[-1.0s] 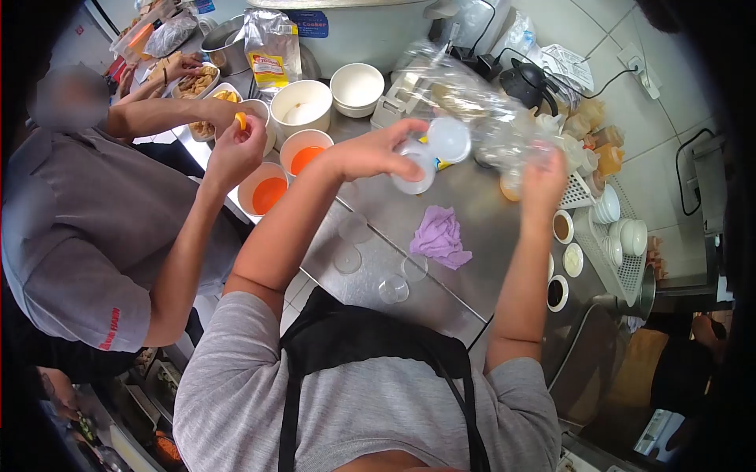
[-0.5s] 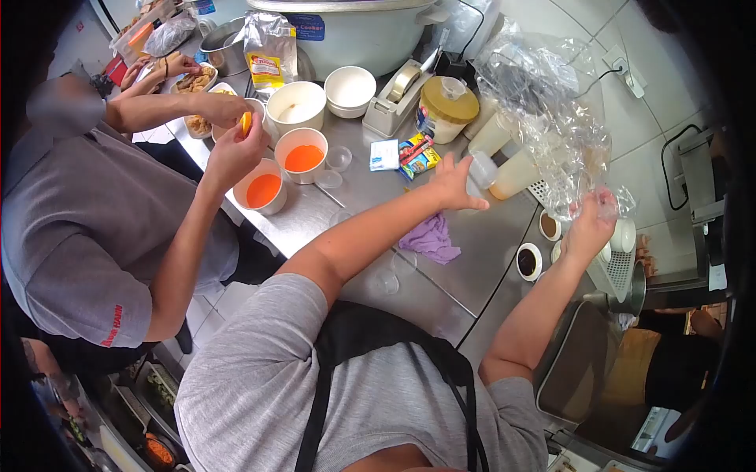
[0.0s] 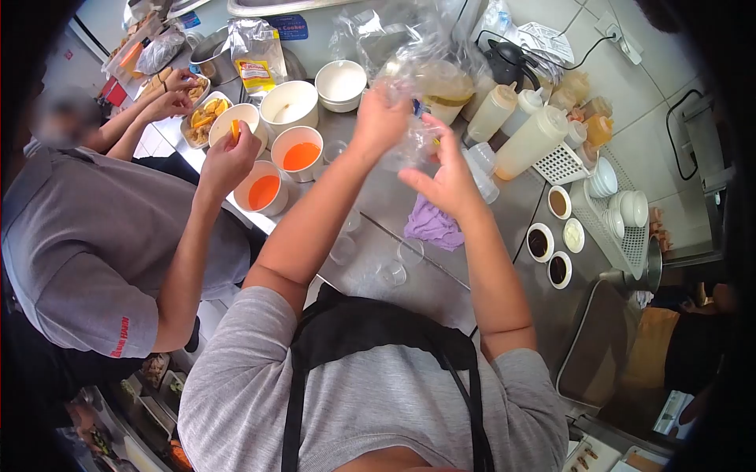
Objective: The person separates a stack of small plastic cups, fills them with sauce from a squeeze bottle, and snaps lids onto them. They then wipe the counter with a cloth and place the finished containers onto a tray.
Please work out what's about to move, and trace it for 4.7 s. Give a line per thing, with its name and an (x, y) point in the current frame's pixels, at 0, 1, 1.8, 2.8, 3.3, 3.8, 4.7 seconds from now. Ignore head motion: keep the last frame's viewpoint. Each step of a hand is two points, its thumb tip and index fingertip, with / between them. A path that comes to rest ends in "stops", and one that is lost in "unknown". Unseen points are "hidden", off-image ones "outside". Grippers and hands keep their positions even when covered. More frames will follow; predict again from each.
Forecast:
clear plastic bag: (402, 77) (310, 83) (318, 221) (405, 164) (411, 167) (455, 378) outside
small purple cloth: (433, 224) (370, 173) (472, 239) (458, 228) (491, 260) stops
left hand: (415, 107)/(409, 93) (357, 91)/(346, 93) (331, 235)/(327, 220) (414, 193)/(412, 178) (416, 196)/(418, 188) (477, 382)/(498, 370) outside
right hand: (413, 167)/(424, 133) (374, 176)/(362, 165) (403, 301)/(407, 252) (460, 236)/(472, 226) (475, 273)/(494, 252) (468, 380)/(501, 340) outside

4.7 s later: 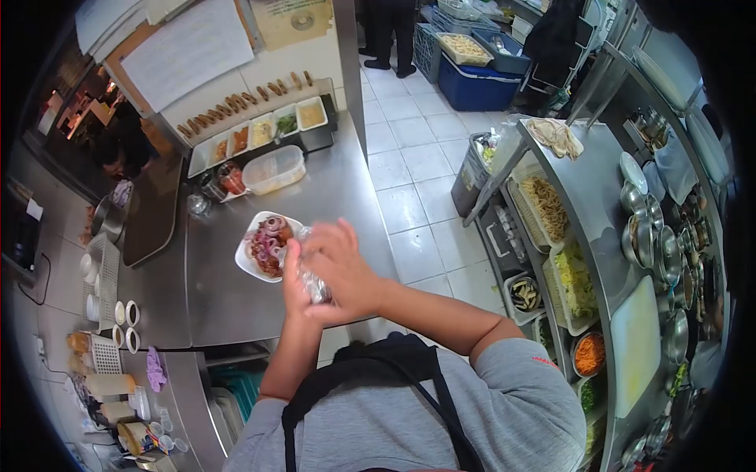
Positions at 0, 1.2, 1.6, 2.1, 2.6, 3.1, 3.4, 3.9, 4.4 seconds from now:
left hand: (287, 244)/(312, 235) (382, 186)/(352, 183) (380, 186)/(354, 180) (297, 333)/(276, 327) outside (164, 405)/(154, 400) (190, 428)/(189, 428) (196, 439)/(196, 438) (205, 450)/(205, 449)
right hand: (308, 303)/(305, 260) (487, 171)/(491, 172) (467, 149)/(471, 144) (372, 180)/(365, 181) (208, 373)/(200, 368) (140, 263)/(143, 255) (133, 311)/(134, 312) (159, 391)/(154, 393) (157, 392)/(153, 394)

